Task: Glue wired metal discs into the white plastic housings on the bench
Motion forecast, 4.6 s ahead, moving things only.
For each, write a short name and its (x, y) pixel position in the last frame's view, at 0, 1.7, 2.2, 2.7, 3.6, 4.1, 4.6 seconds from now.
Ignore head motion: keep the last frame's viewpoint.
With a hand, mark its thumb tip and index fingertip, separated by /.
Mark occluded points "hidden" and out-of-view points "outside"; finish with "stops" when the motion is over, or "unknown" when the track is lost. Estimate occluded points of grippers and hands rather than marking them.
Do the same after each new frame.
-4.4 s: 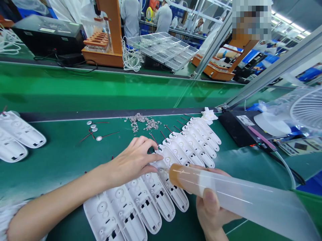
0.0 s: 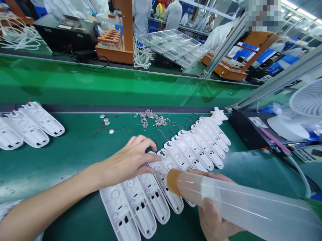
translucent glue dispenser tube: (239, 205) (219, 208) (217, 205) (221, 209) (205, 216) (195, 220) (194, 224)
left hand: (152, 169)/(162, 161) (138, 176)/(150, 165) (138, 175)/(151, 164) (138, 175)/(150, 165) (122, 185)/(136, 172) stops
right hand: (204, 196)/(210, 173) (187, 201)/(196, 177) (184, 199)/(195, 175) (190, 204)/(198, 178) unknown

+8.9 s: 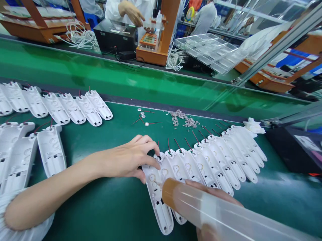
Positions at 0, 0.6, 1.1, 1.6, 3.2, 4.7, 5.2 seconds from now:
translucent glue dispenser tube: (231, 221) (320, 186) (280, 165) (273, 161) (293, 160) (276, 154) (276, 154)
white plastic housing: (157, 197) (151, 176) stops
right hand: (202, 220)/(213, 188) outside/(318, 169) (296, 152)/(281, 149) (282, 147)/(272, 148) outside outside unknown

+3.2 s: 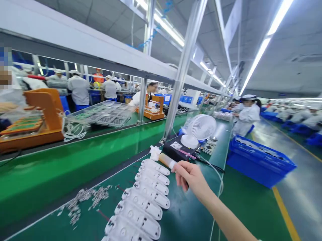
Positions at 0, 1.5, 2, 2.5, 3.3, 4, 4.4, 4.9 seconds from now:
gray plastic parts bag: hidden (222, 130) (276, 151) outside hidden outside hidden hidden
bunch of red-wired metal discs: hidden (222, 132) (272, 157) hidden hidden outside hidden outside
right hand: (173, 163)/(172, 172) (230, 132)/(232, 133) (289, 127)/(282, 132) (173, 224)/(161, 234) outside (8, 237)/(24, 227) outside outside

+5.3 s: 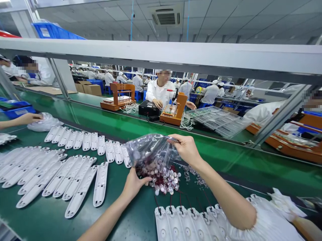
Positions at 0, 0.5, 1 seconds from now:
gray plastic parts bag: (151, 151) (160, 145) (169, 134)
left hand: (149, 175)/(140, 160) (151, 178)/(144, 160) (147, 175)/(144, 167)
right hand: (171, 139)/(165, 139) (180, 138)/(174, 138) (194, 133)/(189, 133)

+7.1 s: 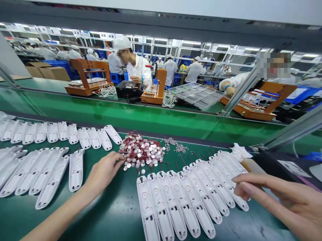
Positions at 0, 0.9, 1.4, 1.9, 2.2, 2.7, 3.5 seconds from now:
single wired metal disc: hidden (195, 164) (202, 177) (180, 184) (179, 182) (181, 186) hidden
white plastic housing: (147, 210) (147, 210) (147, 210) (147, 210) (147, 210) (147, 204) (146, 193)
left hand: (122, 158)/(124, 160) (140, 168)/(146, 172) (139, 166)/(144, 171) (142, 165)/(143, 169) (136, 173)/(139, 172) unknown
right hand: (242, 188)/(235, 185) (207, 169)/(203, 171) (215, 180)/(211, 182) (191, 188)/(186, 190) (193, 187)/(186, 189) (196, 192)/(189, 193) (177, 201)/(168, 208)

